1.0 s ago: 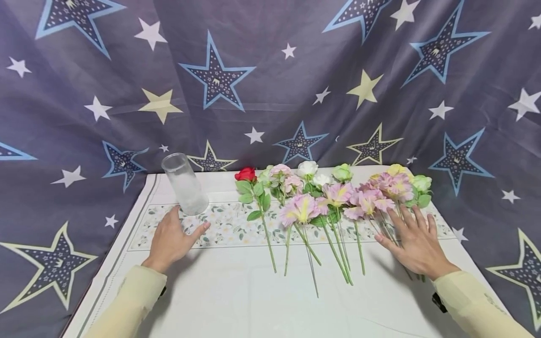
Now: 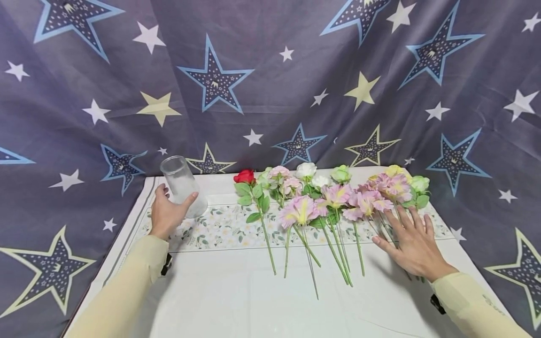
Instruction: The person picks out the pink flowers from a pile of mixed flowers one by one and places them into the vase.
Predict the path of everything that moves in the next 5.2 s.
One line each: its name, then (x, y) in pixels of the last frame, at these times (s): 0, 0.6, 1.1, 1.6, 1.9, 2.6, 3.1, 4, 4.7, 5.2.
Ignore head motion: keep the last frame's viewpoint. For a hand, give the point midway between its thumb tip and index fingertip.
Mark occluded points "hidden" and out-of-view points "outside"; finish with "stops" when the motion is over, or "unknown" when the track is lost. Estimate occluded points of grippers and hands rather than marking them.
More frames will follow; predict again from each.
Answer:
frosted glass vase: (183, 186) (184, 186) (183, 186) (193, 190) (199, 192) (210, 199) (218, 203) (224, 208) stops
left hand: (173, 187) (178, 185) (178, 185) (185, 187) (191, 190) (202, 197) (210, 202) (218, 207) (210, 219) (216, 235)

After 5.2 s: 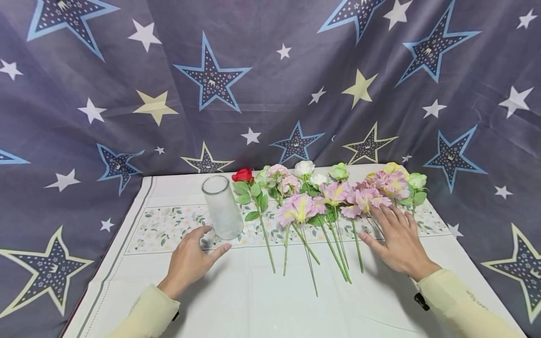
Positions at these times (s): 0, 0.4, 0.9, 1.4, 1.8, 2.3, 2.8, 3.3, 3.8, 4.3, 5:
pink and yellow iris flower: (298, 216) (298, 216) (298, 216) (298, 216) (298, 216) (298, 216) (298, 216) (298, 216) (296, 210) (296, 201) (283, 196)
left hand: (214, 234) (227, 243) (239, 247) (245, 247) (246, 248) (252, 251) (255, 254) (257, 254) (258, 254) (257, 254) (266, 250)
right hand: (357, 218) (351, 219) (336, 224) (322, 233) (312, 245) (305, 264) (305, 272) (307, 269) (307, 263) (304, 258) (295, 258)

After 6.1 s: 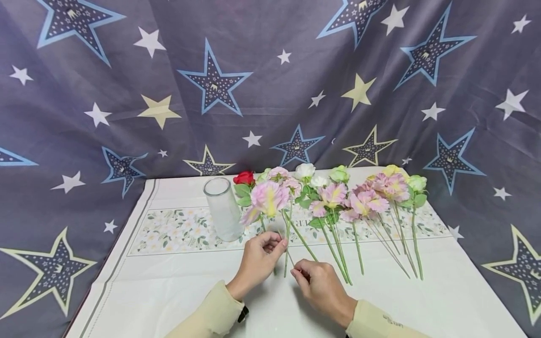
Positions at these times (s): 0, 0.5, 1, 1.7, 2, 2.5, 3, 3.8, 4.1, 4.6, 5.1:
pink and yellow iris flower: (270, 206) (270, 207) (270, 205) (265, 203) (261, 199) (246, 185) (226, 166) (199, 137) (193, 127) (175, 107) (189, 127)
left hand: (280, 242) (280, 243) (276, 242) (270, 239) (264, 234) (250, 222) (235, 205) (212, 178) (205, 167) (193, 150) (200, 163)
right hand: (286, 272) (283, 272) (285, 268) (294, 259) (298, 256) (301, 255) stops

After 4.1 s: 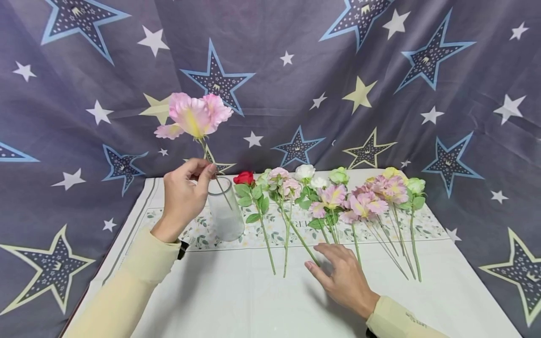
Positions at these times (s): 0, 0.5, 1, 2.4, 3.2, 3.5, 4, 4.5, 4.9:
pink and yellow iris flower: (196, 126) (178, 106) (192, 126) (203, 168) (197, 172) stops
left hand: (208, 166) (196, 149) (202, 162) (207, 195) (222, 217) (231, 224) (240, 232) (243, 236) (244, 240)
right hand: (303, 254) (303, 254) (303, 255) (302, 254) (302, 249) (303, 247) (301, 247) (300, 244) (298, 243)

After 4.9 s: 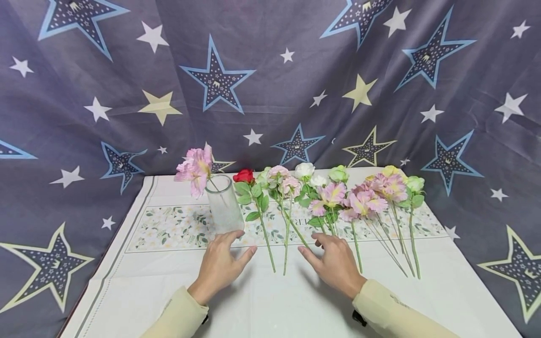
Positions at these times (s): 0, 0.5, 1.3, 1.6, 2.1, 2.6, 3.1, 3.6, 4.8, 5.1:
light pink peony stem with two blooms: (287, 195) (287, 195) (287, 195) (287, 195) (287, 195) (286, 195) (286, 191) (284, 186) (279, 184) (279, 185)
left hand: (244, 239) (243, 243) (242, 247) (243, 247) (244, 247) (245, 247) (248, 247) (252, 246) (278, 237) (290, 236)
right hand: (298, 241) (294, 238) (281, 236) (281, 241) (279, 247) (284, 247) (289, 243) (291, 242) (294, 254) (297, 256)

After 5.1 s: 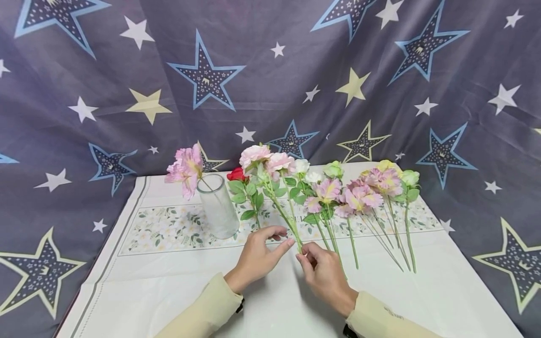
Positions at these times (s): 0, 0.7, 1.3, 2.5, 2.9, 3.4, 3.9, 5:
light pink peony stem with two blooms: (272, 184) (268, 187) (269, 186) (261, 175) (246, 162) (213, 141) (185, 121) (140, 87)
left hand: (285, 235) (296, 237) (294, 238) (278, 224) (265, 211) (241, 191) (221, 175) (190, 145)
right hand: (291, 255) (295, 258) (293, 259) (304, 239) stops

